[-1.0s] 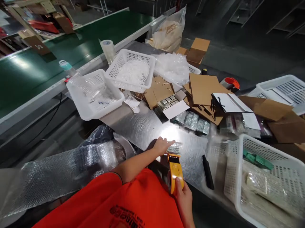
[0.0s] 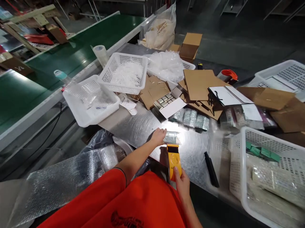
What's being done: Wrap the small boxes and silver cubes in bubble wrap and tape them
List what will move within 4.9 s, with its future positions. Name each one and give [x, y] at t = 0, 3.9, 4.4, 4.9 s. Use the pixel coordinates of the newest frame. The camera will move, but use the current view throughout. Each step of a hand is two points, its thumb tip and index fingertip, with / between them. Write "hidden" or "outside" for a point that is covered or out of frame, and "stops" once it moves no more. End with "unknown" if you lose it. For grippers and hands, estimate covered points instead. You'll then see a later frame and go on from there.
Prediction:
bubble-wrapped bundle of green boxes: [171, 137] [251, 167] hidden hidden
left hand: [164, 143]/[166, 130] [246, 168]/[232, 156] [191, 132]/[186, 122] [192, 123]/[186, 113]
right hand: [175, 166]/[172, 170] [242, 169]/[232, 155] unknown

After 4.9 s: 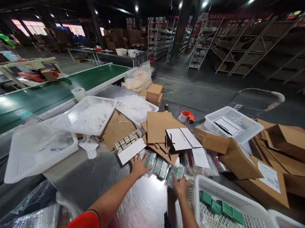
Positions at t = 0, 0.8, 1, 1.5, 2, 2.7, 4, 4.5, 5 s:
left hand: [151, 167]/[147, 153] [127, 152]/[128, 147] [118, 152]/[117, 147] [124, 147]/[120, 139] [130, 146]/[127, 139] [126, 147]/[126, 141] [124, 149]/[126, 144] [124, 151]/[126, 145] [127, 150]/[128, 143]

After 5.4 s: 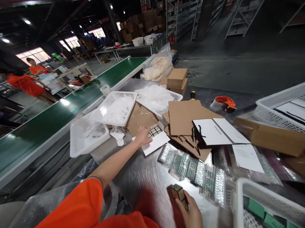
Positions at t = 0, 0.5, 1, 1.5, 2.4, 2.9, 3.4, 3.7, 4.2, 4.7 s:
bunch of small silver-topped boxes: [179, 196] [160, 191] [156, 196] [158, 195] [158, 196] [156, 195] [153, 196] stops
left hand: [150, 138]/[149, 132] [157, 204]/[160, 188] [153, 210]/[154, 181] [154, 209]/[157, 183] [157, 208]/[158, 185] [153, 209]/[155, 181] [153, 204]/[155, 182] [155, 204]/[155, 183] [153, 205]/[154, 186] [155, 206]/[155, 186]
right hand: [178, 196]/[180, 191] [161, 192]/[164, 184] [162, 210]/[162, 184] [161, 202]/[160, 184] [162, 204]/[159, 184] [161, 204]/[156, 184] [153, 207]/[149, 186] [155, 205]/[149, 183] [158, 202]/[148, 182] [153, 201]/[148, 183]

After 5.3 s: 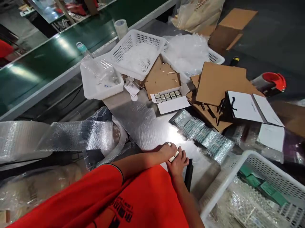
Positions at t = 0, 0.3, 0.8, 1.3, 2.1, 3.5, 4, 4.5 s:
bunch of small silver-topped boxes: [173, 154] [173, 155] [168, 151] [167, 150] [165, 149] hidden hidden [168, 150]
strip of bubble wrap: [118, 141] [118, 141] [118, 141] [118, 141] [118, 141] [118, 141] [110, 144] [98, 150]
left hand: [169, 154]/[175, 149] [167, 156]/[175, 147] [159, 154]/[172, 142] [163, 152]/[172, 145] [164, 155]/[171, 146] [123, 135]/[121, 135] unknown
right hand: [168, 155]/[178, 148] [167, 157]/[182, 149] [167, 156]/[175, 145] [164, 153]/[171, 143] [162, 152]/[169, 142] unknown

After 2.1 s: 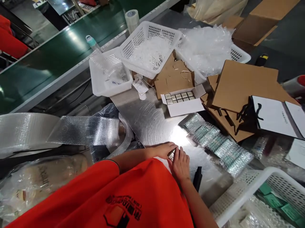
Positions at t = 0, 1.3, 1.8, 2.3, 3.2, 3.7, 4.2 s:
bunch of small silver-topped boxes: [172, 154] hidden hidden [175, 155] [198, 189] [175, 149] [172, 147]
strip of bubble wrap: [124, 138] [124, 138] [116, 142] [104, 149] [163, 152] [157, 146] [157, 146]
left hand: [170, 160]/[179, 151] [129, 135]/[127, 135] unknown

